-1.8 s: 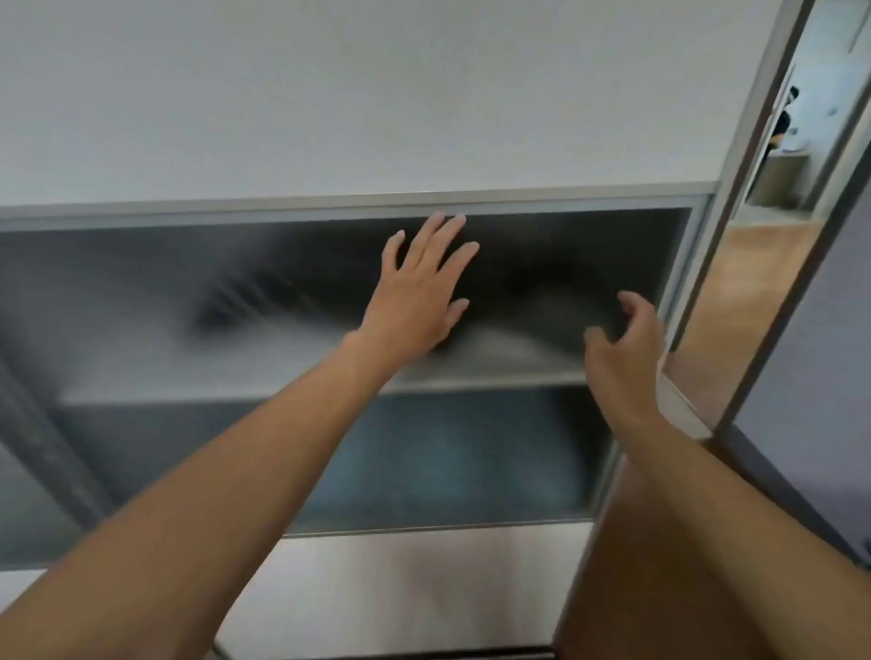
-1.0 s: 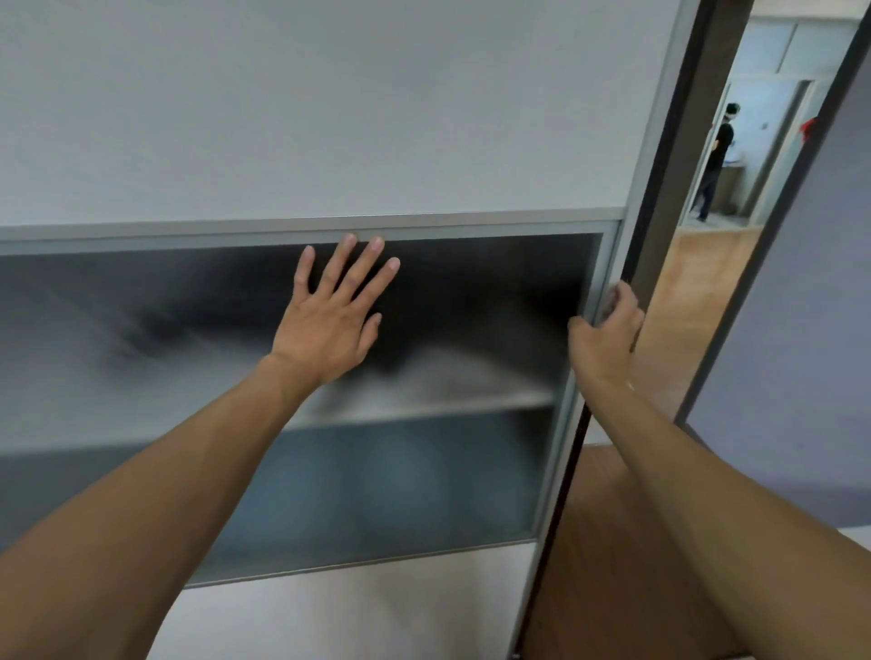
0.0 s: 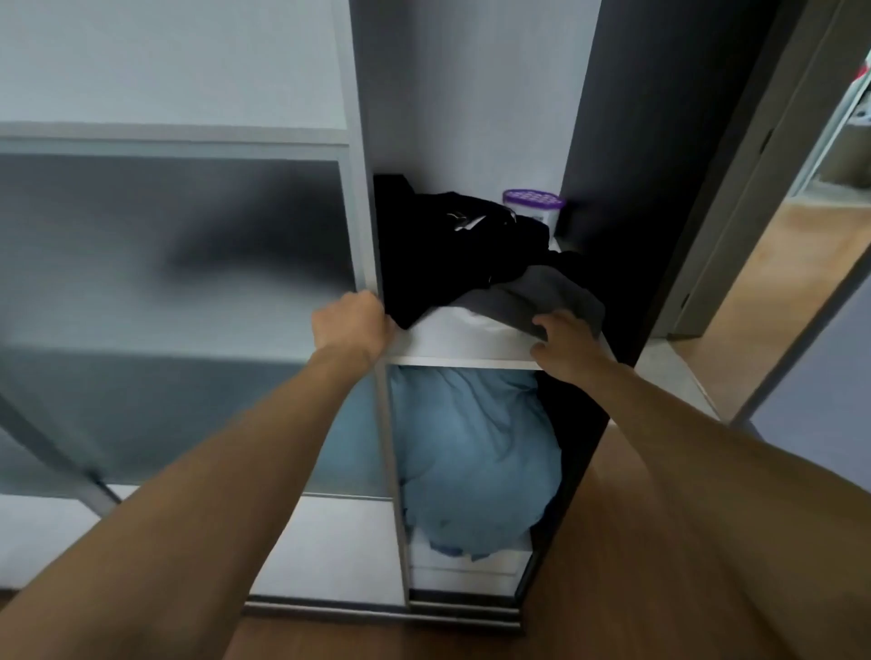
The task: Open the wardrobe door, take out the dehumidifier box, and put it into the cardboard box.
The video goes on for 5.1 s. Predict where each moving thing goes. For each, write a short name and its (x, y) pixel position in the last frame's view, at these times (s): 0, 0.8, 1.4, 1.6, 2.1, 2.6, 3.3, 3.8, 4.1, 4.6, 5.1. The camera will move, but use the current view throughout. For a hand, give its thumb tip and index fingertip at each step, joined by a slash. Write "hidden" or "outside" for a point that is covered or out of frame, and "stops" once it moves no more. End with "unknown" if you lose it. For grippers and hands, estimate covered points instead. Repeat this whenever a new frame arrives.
sliding wardrobe door with frosted glass: (184, 333) (130, 345) hidden hidden hidden hidden hidden (322, 265) stops
dehumidifier box with purple lid: (532, 211) (532, 211) (532, 211) (532, 211) (523, 204) (526, 207) (512, 159) (501, 235) (409, 337) (173, 614) hidden
left hand: (384, 315)/(369, 317) (332, 375)/(309, 364) (479, 212)/(478, 222) (495, 192)/(494, 201) (503, 219)/(501, 219) (516, 208)/(513, 216) (488, 125)/(500, 149) (475, 213)/(485, 226) (371, 333)/(352, 346) outside unknown
right hand: (535, 347)/(535, 320) (528, 357)/(533, 336) (539, 279)/(545, 293) (545, 230)/(540, 229) (542, 197)/(537, 210) (546, 200)/(546, 216) (541, 133)/(537, 145) (524, 208)/(519, 215) (439, 299)/(428, 309) (205, 523)/(194, 539) outside

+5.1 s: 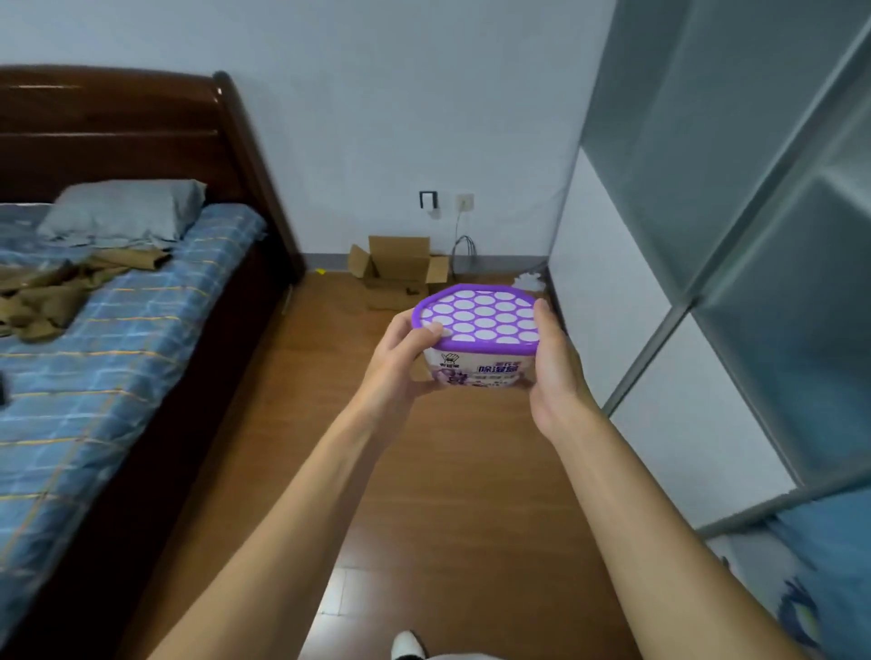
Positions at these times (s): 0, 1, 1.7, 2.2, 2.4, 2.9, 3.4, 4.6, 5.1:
dehumidifier box with purple lid: (478, 335) (382, 168) (362, 135) (379, 154) (385, 182) (393, 248) (398, 284) (398, 274) (398, 274)
left hand: (445, 332)/(444, 316) (362, 153)/(366, 168) (346, 126)/(349, 137) (364, 146)/(365, 151) (372, 176)/(371, 179) (381, 244)/(383, 243) (390, 277)/(389, 277) (352, 160)/(353, 160) (363, 232)/(362, 233)
right hand: (535, 301)/(507, 317) (410, 151)/(403, 165) (377, 119)/(378, 142) (389, 145)/(391, 155) (396, 173)/(396, 180) (402, 238)/(401, 248) (405, 274)/(405, 283) (384, 163)/(381, 163) (361, 207)/(360, 209)

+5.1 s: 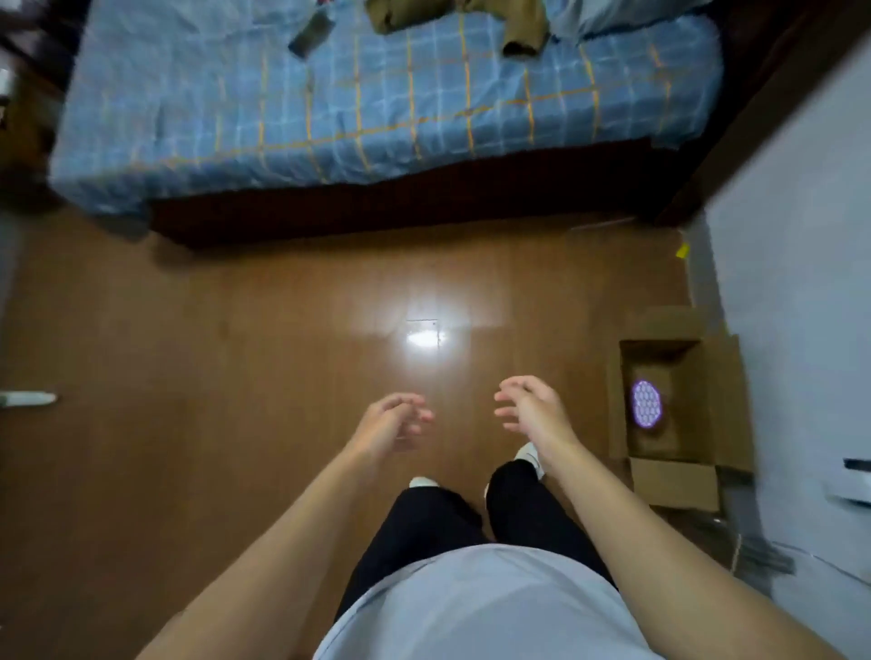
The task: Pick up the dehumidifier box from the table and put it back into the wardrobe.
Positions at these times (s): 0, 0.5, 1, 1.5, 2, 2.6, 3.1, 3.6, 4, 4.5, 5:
left hand: (411, 416)/(424, 408) outside outside outside outside outside outside outside outside outside outside
right hand: (509, 390)/(498, 390) (253, 527)/(251, 533) (246, 511)/(253, 518) outside outside outside outside outside outside outside outside

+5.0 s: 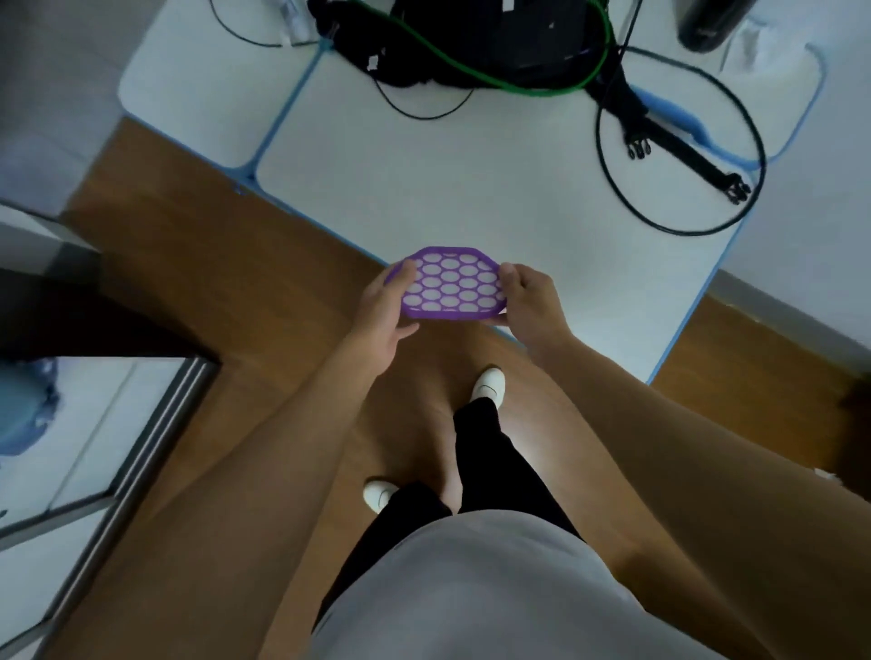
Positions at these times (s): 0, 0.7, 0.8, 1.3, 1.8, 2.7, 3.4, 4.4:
dehumidifier box with purple lid: (448, 284) outside outside outside outside hidden outside outside
left hand: (416, 265)/(417, 267) outside outside outside unknown
right hand: (506, 268)/(491, 283) outside outside outside outside unknown

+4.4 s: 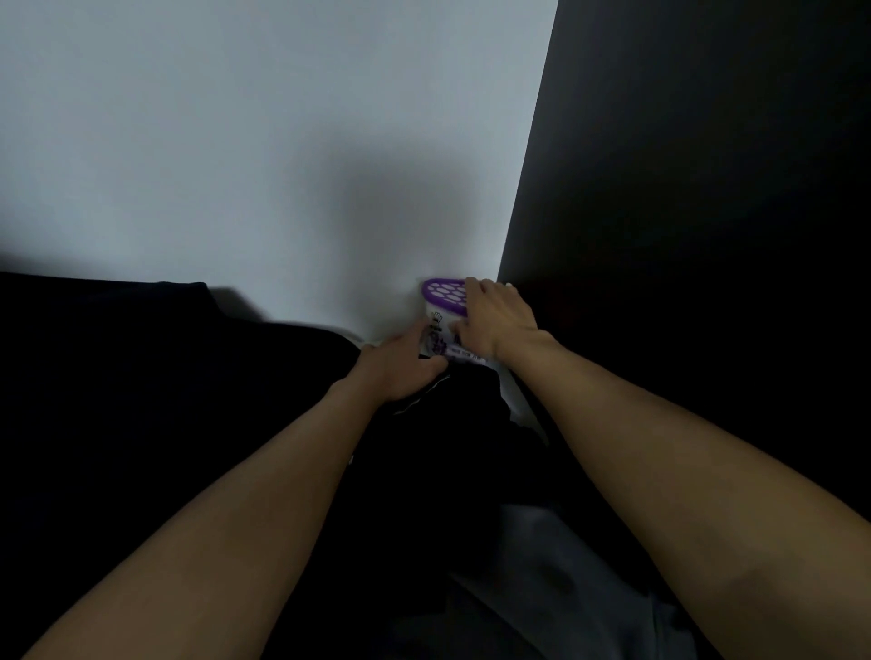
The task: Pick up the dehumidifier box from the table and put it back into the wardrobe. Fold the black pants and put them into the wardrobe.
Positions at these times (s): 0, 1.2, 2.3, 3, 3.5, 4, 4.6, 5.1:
black pants: (143, 395) (143, 395) (52, 389) (88, 389) (129, 430) (128, 584) outside outside
left hand: (446, 356)/(440, 322) outside unknown
right hand: (449, 323)/(470, 284) outside/(111, 554) outside (20, 441)/(46, 436) outside unknown

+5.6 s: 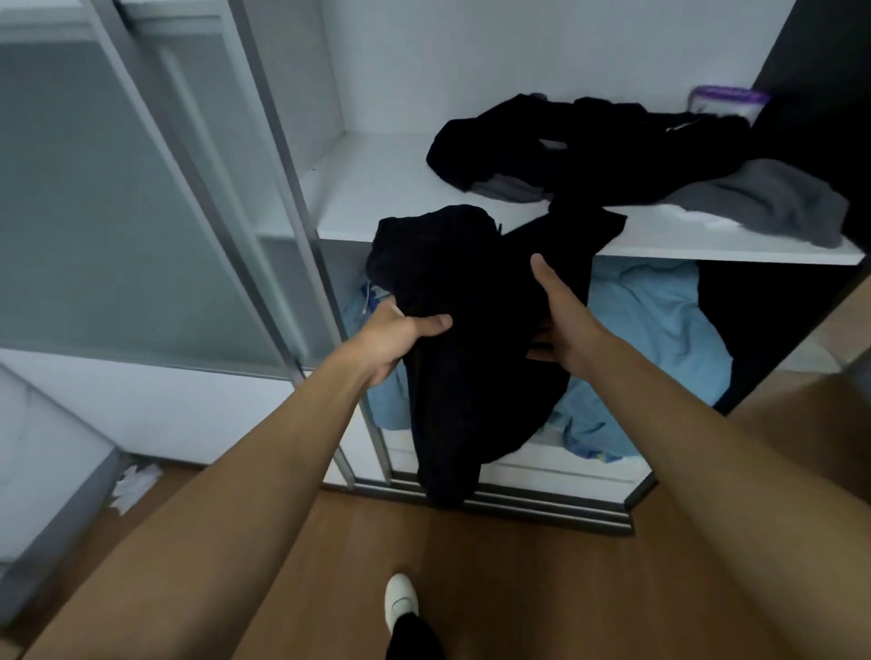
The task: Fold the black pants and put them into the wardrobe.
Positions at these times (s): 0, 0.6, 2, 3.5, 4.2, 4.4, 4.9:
black pants: (476, 340) (475, 403) (366, 511) (524, 540) (490, 547) (474, 527) (506, 486)
left hand: (453, 325)/(447, 297) (344, 347)/(319, 294) (393, 379)/(369, 388) (507, 355)/(510, 345) (491, 333)/(484, 313) (472, 331)/(465, 301) (455, 386)/(456, 382)
right hand: (530, 252)/(505, 291) (496, 274)/(488, 252) (468, 440)/(461, 451) (634, 383)/(622, 332) (617, 372)/(608, 354) (599, 395)/(585, 383) (667, 320)/(608, 322)

